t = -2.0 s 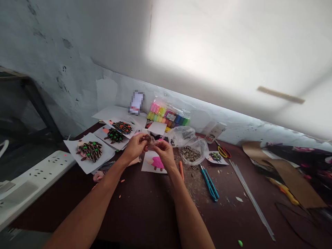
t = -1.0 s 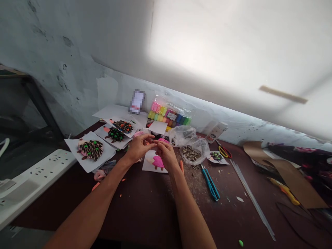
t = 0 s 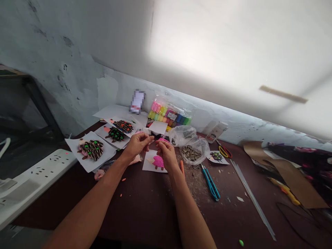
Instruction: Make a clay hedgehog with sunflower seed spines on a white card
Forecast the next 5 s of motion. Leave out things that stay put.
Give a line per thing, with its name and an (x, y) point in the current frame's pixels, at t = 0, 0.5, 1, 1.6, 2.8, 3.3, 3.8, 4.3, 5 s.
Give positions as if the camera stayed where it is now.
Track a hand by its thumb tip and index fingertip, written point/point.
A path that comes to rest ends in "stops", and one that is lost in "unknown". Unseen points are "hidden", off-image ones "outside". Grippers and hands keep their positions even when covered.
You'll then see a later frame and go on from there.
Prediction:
left hand: (157, 136)/(150, 142) (156, 139)/(153, 141) (157, 137)/(153, 145) (156, 134)/(159, 148) (156, 134)/(158, 145) (152, 139)/(152, 143) (145, 147)/(150, 147) (144, 148)/(148, 149) (144, 148)/(148, 150)
right hand: (158, 142)/(155, 142) (159, 141)/(158, 141) (159, 141)/(159, 149) (155, 144)/(160, 141) (157, 146)/(161, 143) (152, 150)/(150, 149) (150, 157)/(147, 155) (148, 157)/(146, 156) (153, 158)/(144, 154)

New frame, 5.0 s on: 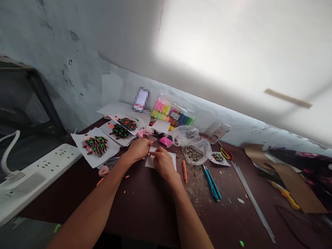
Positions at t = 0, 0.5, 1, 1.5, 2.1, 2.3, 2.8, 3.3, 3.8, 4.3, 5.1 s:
left hand: (148, 147)/(151, 149) (149, 146)/(153, 147) (148, 148)/(153, 148) (149, 148)/(152, 149) (148, 138)/(150, 139) (147, 141)/(151, 140) (147, 140)/(152, 140) (147, 143)/(153, 142) (149, 151)/(154, 152) stops
right hand: (156, 157)/(147, 153) (154, 158)/(147, 156) (156, 157)/(147, 154) (156, 157)/(149, 154) (166, 155)/(160, 149) (165, 154)/(159, 148) (159, 153)/(156, 153) (157, 154)/(154, 156) (151, 158)/(151, 159) (150, 159)/(150, 159) (154, 161)/(151, 161)

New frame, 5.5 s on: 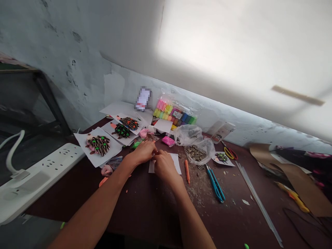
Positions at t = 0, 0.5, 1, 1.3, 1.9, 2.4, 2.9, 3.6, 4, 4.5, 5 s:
left hand: (151, 154)/(156, 155) (151, 154)/(155, 156) (150, 154)/(155, 156) (150, 154)/(154, 156) (149, 153)/(155, 155) (149, 154)/(155, 156) (152, 149)/(158, 152) (160, 143)/(162, 144) (163, 142)/(163, 144) (163, 139)/(159, 145) (165, 143)/(159, 150)
right hand: (156, 161)/(152, 160) (156, 160)/(152, 160) (156, 159)/(151, 159) (158, 158)/(151, 157) (154, 158)/(152, 160) (152, 158)/(151, 160) (161, 150)/(158, 150) (166, 150)/(160, 144) (166, 148)/(161, 144) (163, 144)/(162, 143) (162, 145)/(160, 146)

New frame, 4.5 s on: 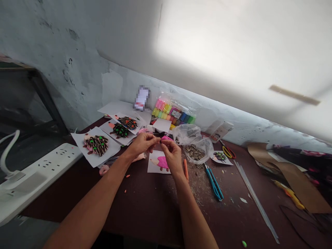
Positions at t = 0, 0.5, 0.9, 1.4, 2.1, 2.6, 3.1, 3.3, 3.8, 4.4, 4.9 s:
small pinch of brown clay: (160, 141) (161, 144) (160, 144) (162, 144) (160, 144) (161, 143) (164, 143) (162, 144) (161, 147) (155, 155) (152, 158)
left hand: (162, 139)/(157, 145) (164, 143)/(158, 150) (164, 142)/(157, 150) (165, 144)/(159, 149) (156, 133)/(151, 140) (155, 141)/(157, 140) (156, 143)/(153, 146) (155, 146)/(154, 146) (154, 145)/(151, 146) (149, 151)/(151, 151) (148, 152)/(151, 152)
right hand: (161, 144)/(161, 143) (161, 145)/(159, 145) (161, 145)/(158, 146) (164, 146)/(163, 148) (160, 145)/(159, 148) (161, 145)/(160, 145) (164, 142)/(165, 152) (163, 144)/(162, 146) (161, 146)/(159, 150) (157, 157)/(153, 156) (153, 158)/(150, 157)

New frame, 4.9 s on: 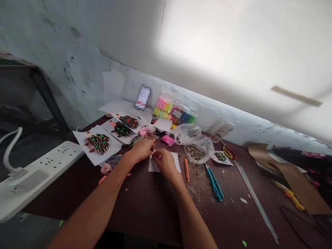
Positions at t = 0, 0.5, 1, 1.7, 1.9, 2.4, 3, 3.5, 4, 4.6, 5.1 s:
left hand: (149, 151)/(152, 152) (149, 151)/(152, 151) (149, 151)/(152, 152) (148, 151)/(152, 152) (149, 151)/(152, 152) (148, 151)/(152, 152) (157, 135)/(153, 139) (158, 134)/(154, 140) (156, 138)/(153, 144) (146, 140)/(149, 142) (149, 137)/(151, 140)
right hand: (154, 157)/(151, 157) (153, 157)/(151, 159) (158, 158)/(150, 155) (159, 161)/(150, 158) (159, 160)/(150, 157) (160, 158)/(153, 154) (165, 151)/(162, 151) (160, 147)/(157, 148) (161, 144)/(158, 146) (158, 147)/(154, 148) (157, 147)/(154, 147)

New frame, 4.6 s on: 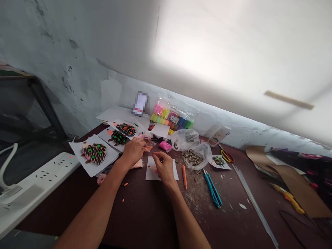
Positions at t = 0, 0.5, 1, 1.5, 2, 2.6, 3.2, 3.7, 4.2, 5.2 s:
small plastic bag of brown clay: (148, 142) (149, 142) (152, 146) (155, 148) (154, 146) (157, 148) (158, 149) (158, 149) (158, 148) (158, 146)
left hand: (143, 147)/(146, 149) (146, 144)/(148, 147) (149, 147)/(151, 146) (151, 149)/(156, 150) (151, 147)/(154, 148) (152, 143)/(154, 137) (157, 150)/(156, 148) (153, 148)/(155, 145) (142, 140)/(146, 134) (136, 133)/(140, 131)
right hand: (154, 154)/(151, 155) (154, 154)/(150, 155) (153, 149)/(150, 147) (154, 151)/(154, 151) (156, 149)/(152, 147) (158, 152)/(156, 152) (159, 148)/(157, 151) (157, 150)/(157, 154) unknown

